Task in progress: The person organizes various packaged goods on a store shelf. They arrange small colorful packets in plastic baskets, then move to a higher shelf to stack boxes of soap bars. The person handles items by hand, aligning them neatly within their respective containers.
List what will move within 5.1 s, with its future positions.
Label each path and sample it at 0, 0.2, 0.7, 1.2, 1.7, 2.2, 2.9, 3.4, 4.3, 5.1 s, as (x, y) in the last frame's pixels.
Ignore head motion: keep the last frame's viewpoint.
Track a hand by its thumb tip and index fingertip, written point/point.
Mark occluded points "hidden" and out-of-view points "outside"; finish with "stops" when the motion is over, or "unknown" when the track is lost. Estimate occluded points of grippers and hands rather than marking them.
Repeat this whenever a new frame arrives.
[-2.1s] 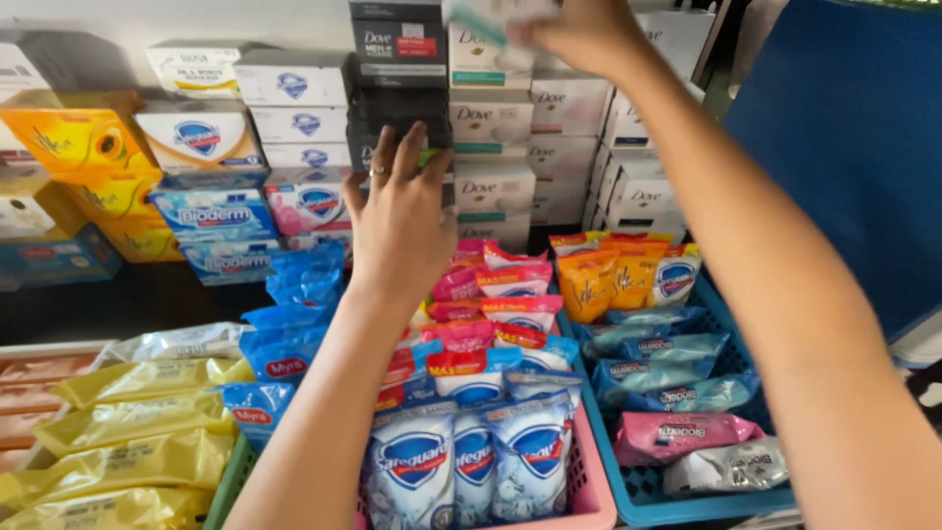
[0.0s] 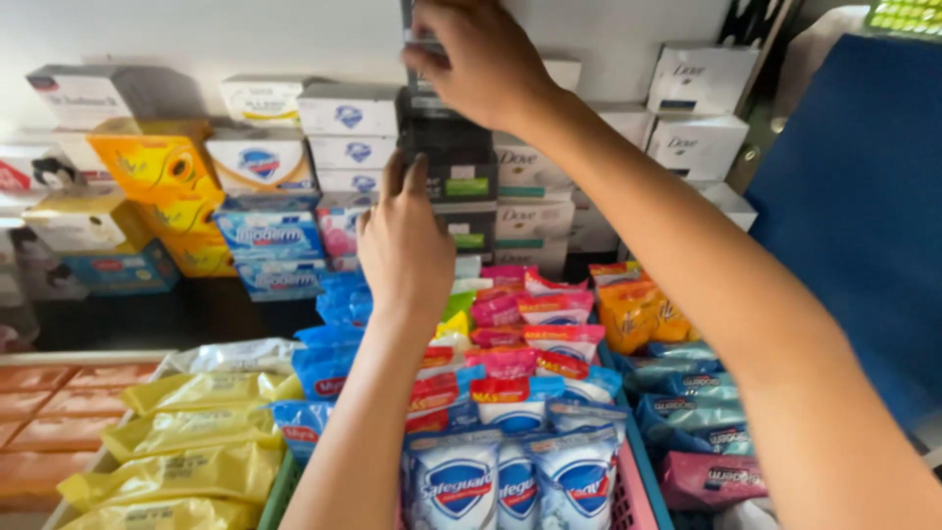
black Dove Men box with green label: (450, 166) (435, 165) (424, 127) (287, 125) (301, 166) (334, 162) (305, 187) (319, 176) (380, 174) (324, 210)
second black Dove Men box with green label: hidden hidden hidden (421, 154) (409, 117) (401, 133) hidden hidden (441, 153) (413, 156)
black Dove Men box with red label: hidden hidden hidden hidden hidden hidden (417, 148) (466, 52) (526, 91) (526, 91)
left hand: (425, 220)/(416, 155) (427, 207)/(387, 143) (423, 182)/(335, 127) (298, 129)/(276, 141) (269, 167)/(302, 161) (289, 156)/(329, 127) (262, 184)/(292, 158) (272, 173)/(307, 155) (331, 162)/(360, 135) (284, 195)/(302, 204)
right hand: (399, 80)/(427, 68) (438, 192)/(437, 149) (442, 147)/(423, 78) (422, 183)/(419, 116) (425, 139)/(424, 81) (381, 114)/(374, 98) (429, 176)/(421, 105) (470, 45)/(486, 20) (391, 117)/(378, 128) (446, 129)/(410, 106)

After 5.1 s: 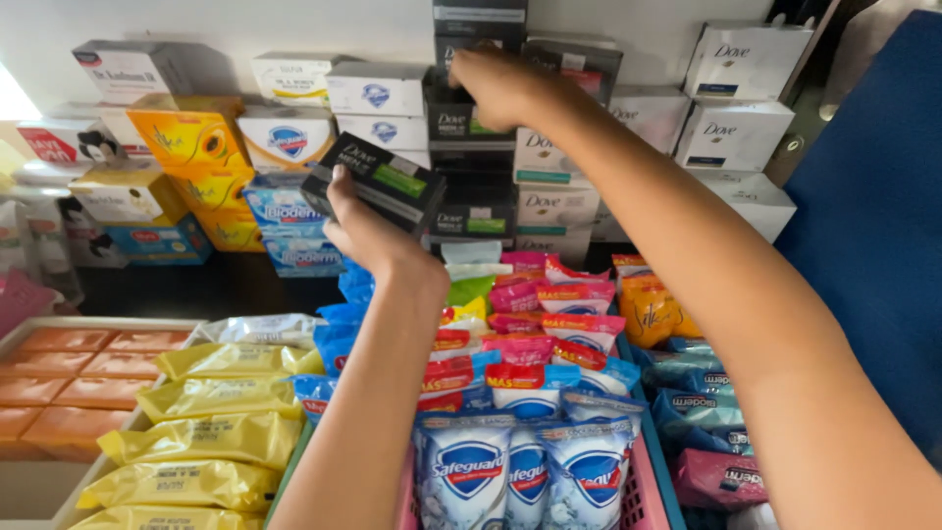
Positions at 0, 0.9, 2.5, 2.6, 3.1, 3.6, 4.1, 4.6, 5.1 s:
black Dove Men box with green label: (374, 184) (372, 182) (386, 162) (395, 156) (441, 154) (455, 139) (463, 141) (450, 156) (450, 156)
black Dove Men box with red label: (574, 74) (556, 78) hidden (462, 77) stops
left hand: (333, 169)/(348, 179) (326, 171)/(350, 171) (362, 154)/(349, 167) (380, 147)/(348, 157) (428, 160)/(407, 151) (454, 214)/(429, 160) (471, 234)/(444, 192) (485, 239)/(437, 186) (497, 239)/(445, 190)
right hand: (492, 106)/(455, 81) (547, 59)/(580, 37) unknown

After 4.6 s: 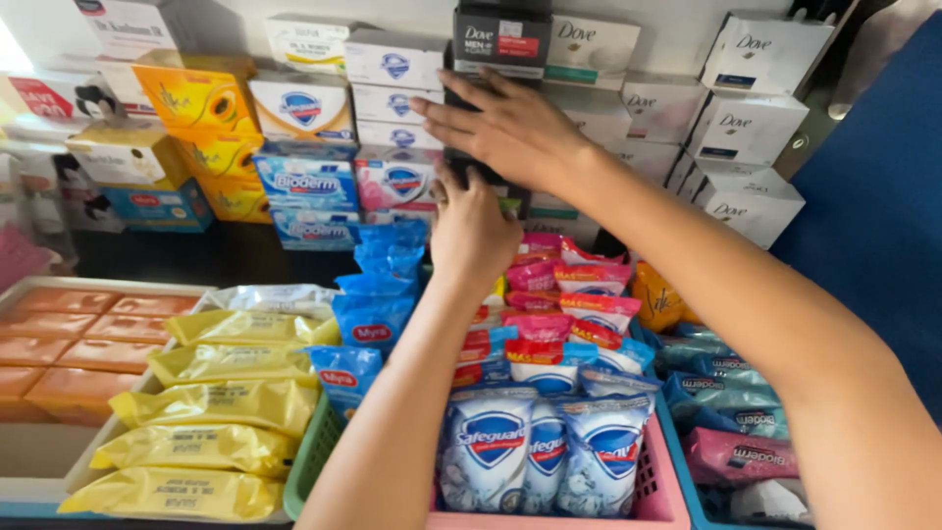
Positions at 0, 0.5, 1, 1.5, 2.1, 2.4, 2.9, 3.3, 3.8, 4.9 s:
pink Safeguard soap box: (396, 183) (396, 183) (396, 183) (392, 147) (419, 198) stops
orange Silka papaya soap box: (196, 94) (196, 94) (196, 94) (196, 94) (196, 94) (196, 94) (196, 94) (196, 94) (196, 94) (228, 112)
left hand: (507, 213)/(463, 160) (518, 214)/(470, 164) (520, 215)/(489, 173) (520, 225)/(479, 167) (528, 218)/(503, 194) (538, 207)/(497, 178) (530, 198)/(494, 175) (539, 231)/(514, 200) (533, 203)/(494, 166) (160, 120)/(148, 96)
right hand: (473, 145)/(431, 120) (401, 145)/(384, 119) (398, 189)/(396, 149) (400, 150)/(410, 118) (355, 170)/(357, 143) (296, 207)/(261, 204) (306, 184)/(290, 181) (358, 131)/(308, 99) (317, 185)/(280, 175) (255, 118)/(242, 83)

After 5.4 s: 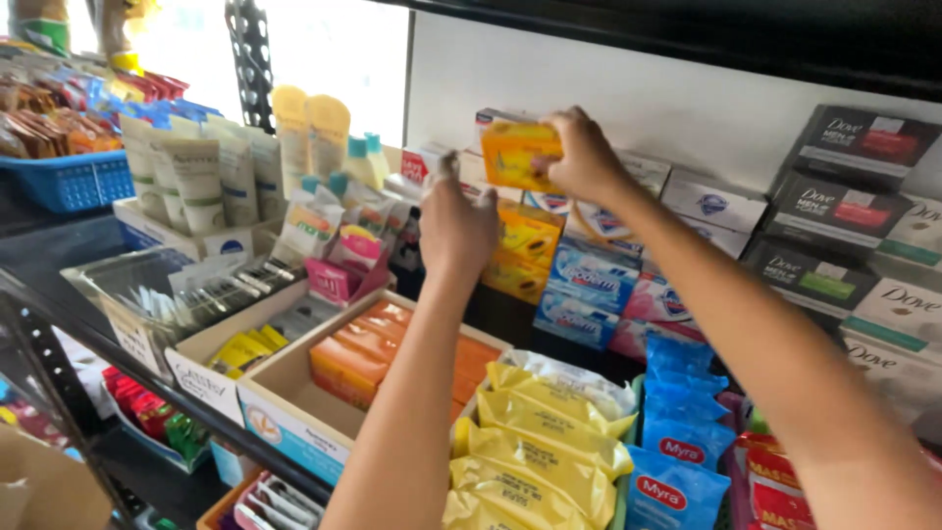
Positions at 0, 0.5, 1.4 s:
orange Silka papaya soap box: (521, 156) (446, 200) (443, 207)
second orange Silka papaya soap box: (525, 236) (511, 241) (503, 170)
left hand: (487, 192)/(458, 162) (443, 177)/(431, 179) (404, 168)/(434, 160)
right hand: (534, 168)/(544, 127) (511, 237)/(524, 224) (502, 161)/(531, 150)

